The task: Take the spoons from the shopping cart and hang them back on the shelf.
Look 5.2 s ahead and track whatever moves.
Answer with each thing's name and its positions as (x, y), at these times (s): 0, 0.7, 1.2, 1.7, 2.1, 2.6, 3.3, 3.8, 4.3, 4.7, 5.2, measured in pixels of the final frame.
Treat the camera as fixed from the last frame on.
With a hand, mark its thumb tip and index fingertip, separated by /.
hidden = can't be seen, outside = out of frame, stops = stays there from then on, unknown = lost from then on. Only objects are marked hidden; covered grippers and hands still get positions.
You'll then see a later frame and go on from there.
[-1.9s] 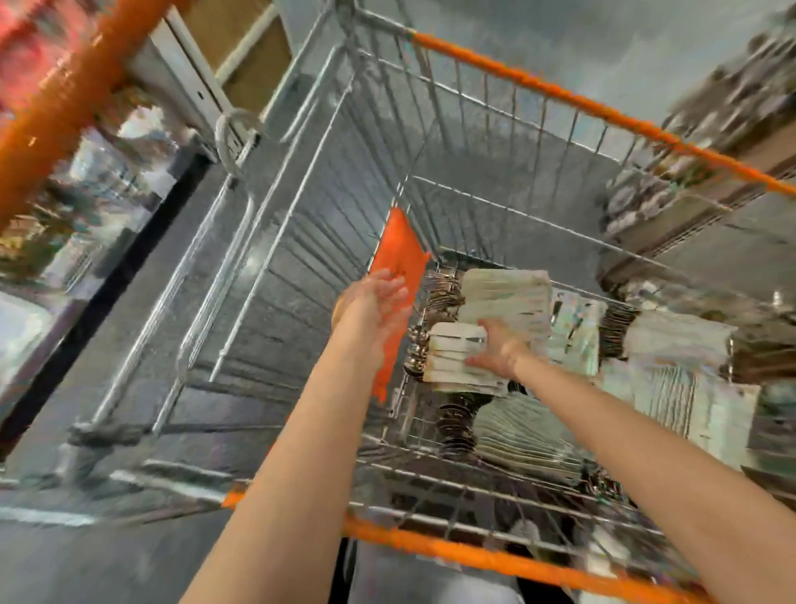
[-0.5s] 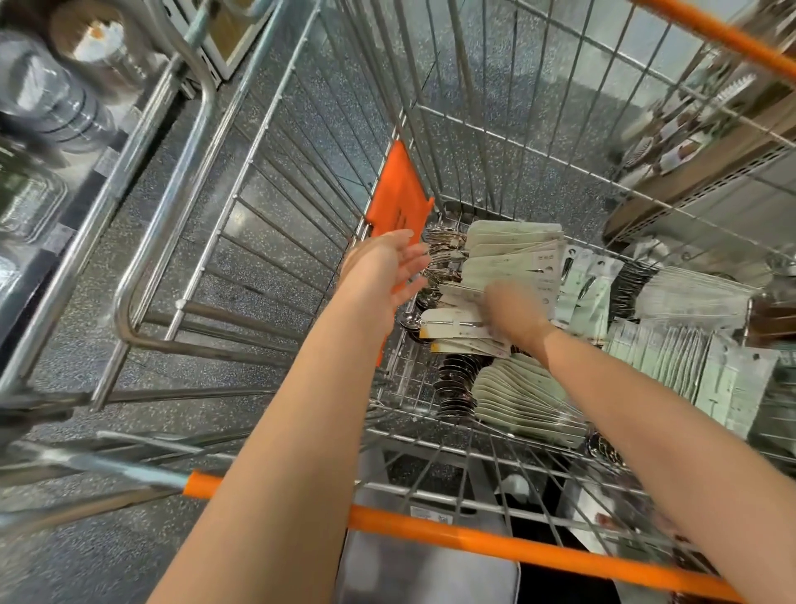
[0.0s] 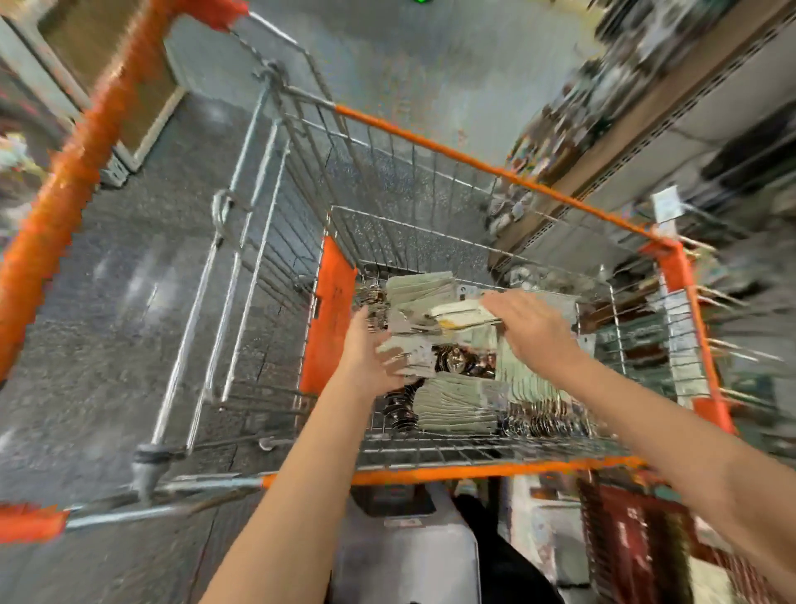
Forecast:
bunch of carded spoons: (458, 316) outside outside hidden hidden outside outside outside outside outside outside
left hand: (372, 306)/(402, 333) outside outside unknown
right hand: (513, 314)/(482, 300) outside unknown

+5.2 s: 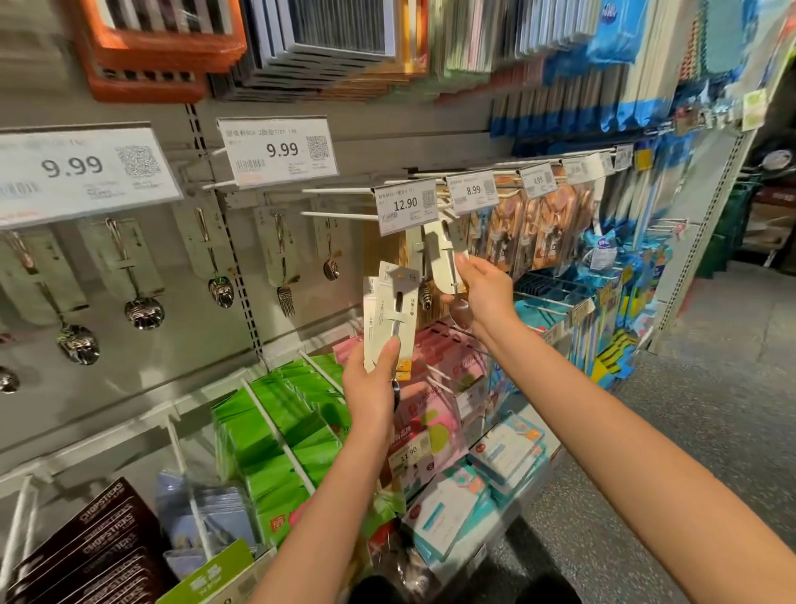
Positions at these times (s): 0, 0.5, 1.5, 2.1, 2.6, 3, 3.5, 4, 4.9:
carded steel spoon: (443, 258) (414, 248) hidden hidden hidden hidden hidden hidden hidden
carded steel spoon: (397, 318) (390, 316) (451, 267) (426, 256) (414, 254) (414, 254) hidden hidden hidden
bunch of carded spoons: (383, 326) (380, 330) (403, 323) (392, 313) (418, 322) (454, 272) (430, 259) (417, 257) hidden
left hand: (395, 341)/(387, 328) (388, 334)/(387, 324) (401, 325)/(409, 321) (397, 327)/(395, 316) (396, 316)/(420, 313) (378, 327)/(406, 332) (377, 344)/(400, 348) (295, 404)/(312, 400) unknown
right hand: (457, 260)/(448, 264) (421, 302)/(417, 320) (467, 268)/(467, 280) (444, 246)/(450, 258) (421, 317)/(425, 346) (462, 262)/(475, 292) (436, 243)/(433, 259) (383, 360)/(379, 360) unknown

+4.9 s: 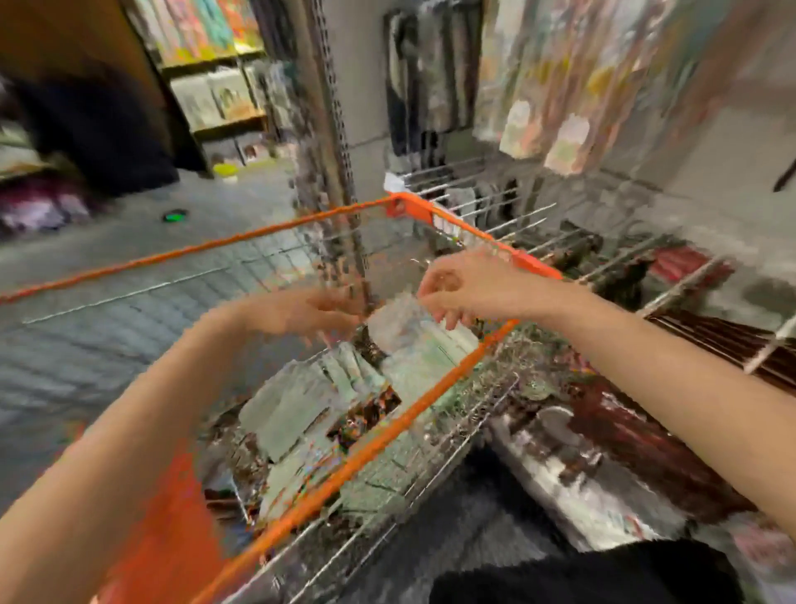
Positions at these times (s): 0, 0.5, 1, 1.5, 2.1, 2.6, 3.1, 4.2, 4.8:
bunch of carded spoons: (296, 473) (296, 473) (308, 465) (303, 469) (297, 466) (292, 463) (274, 436) outside outside
left hand: (353, 322)/(364, 322) (269, 498)/(263, 476) (311, 494)/(295, 448) (309, 493)/(296, 459) (311, 494)/(296, 462) (302, 487)/(288, 467) (294, 433)/(284, 431) outside unknown
right hand: (419, 303)/(420, 302) (291, 407)/(310, 402) (328, 418)/(348, 412) (326, 416)/(341, 410) (324, 418)/(340, 410) (324, 419)/(338, 410) (315, 395)/(332, 391) outside unknown

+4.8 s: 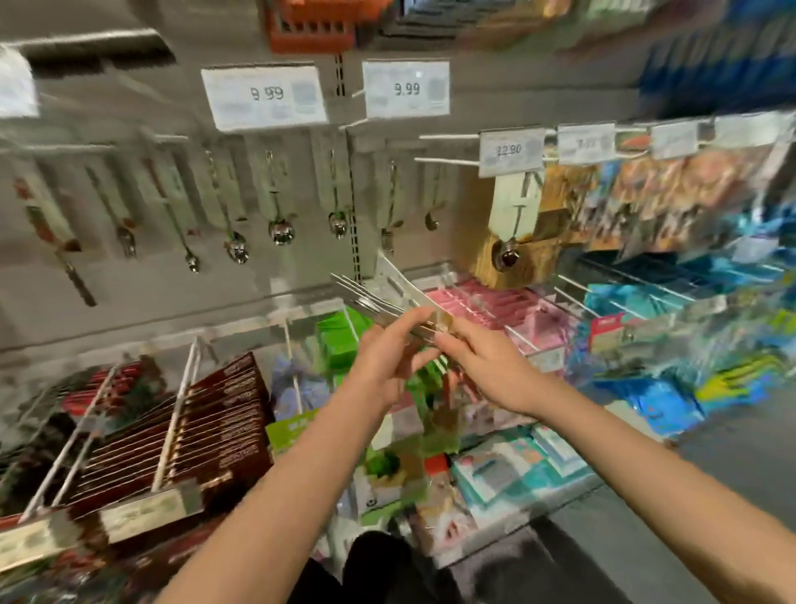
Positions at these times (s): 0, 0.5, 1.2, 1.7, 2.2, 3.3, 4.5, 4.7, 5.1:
bunch of carded spoons: (383, 309) (457, 280) (454, 265) (446, 269) (458, 275) (447, 265) (444, 261) stops
carded steel spoon: (408, 289) (534, 266) (559, 204) (529, 202) (529, 202) hidden hidden hidden hidden
carded steel spoon: hidden hidden hidden hidden (482, 261) (528, 206) (515, 207) stops
carded steel spoon: hidden hidden hidden hidden hidden hidden (585, 209) (573, 207) (548, 212)
left hand: (433, 313)/(433, 311) (507, 281)/(483, 285) (503, 269)/(480, 275) (492, 268)/(461, 272) (505, 276)/(478, 279) (492, 268)/(465, 266) (494, 256)/(458, 261) (493, 259)/(461, 263) (488, 255)/(444, 260)
right hand: (431, 332)/(429, 340) (536, 302)/(538, 339) (550, 233)/(532, 261) (506, 274)/(482, 307) (516, 312)/(516, 334) (523, 260)/(507, 291) (588, 267)/(578, 292) (569, 259)/(560, 280) (552, 263)/(537, 286)

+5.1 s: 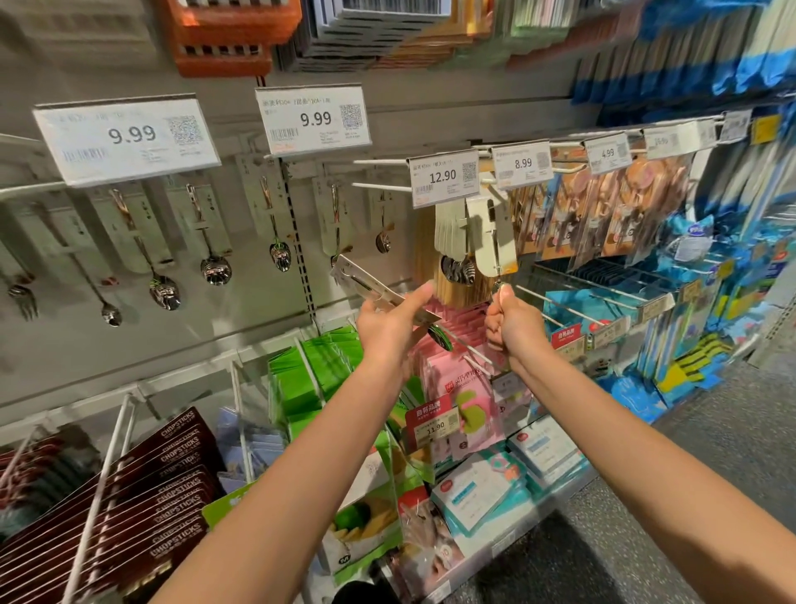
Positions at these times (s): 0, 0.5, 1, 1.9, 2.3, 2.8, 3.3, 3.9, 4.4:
bunch of carded spoons: (386, 294) (374, 290) (427, 266) (482, 227) (473, 232) hidden hidden hidden hidden
carded steel spoon: (493, 237) (461, 230) (461, 230) hidden hidden hidden hidden hidden hidden
left hand: (436, 285)/(393, 291) (434, 268)/(387, 289) (442, 283)/(418, 288) (428, 290)/(415, 292) (317, 326)/(315, 316) outside unknown
right hand: (505, 284)/(492, 311) (459, 300)/(445, 324) (460, 315)/(464, 342) (482, 281)/(478, 293) (375, 341)/(373, 344) outside unknown

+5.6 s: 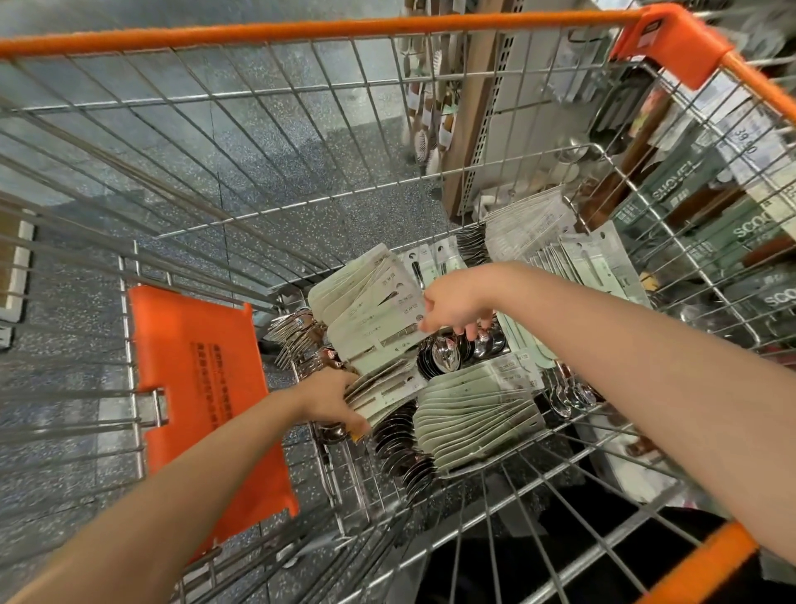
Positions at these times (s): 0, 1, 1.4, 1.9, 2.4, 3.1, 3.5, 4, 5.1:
bunch of carded spoons: (377, 389) (375, 381) (428, 244) outside hidden hidden hidden hidden hidden
left hand: (373, 426)/(359, 384) (352, 385)/(355, 375) (423, 293)/(430, 277) outside unknown
right hand: (419, 324)/(432, 313) (426, 302)/(438, 292) (456, 225)/(463, 231) unknown

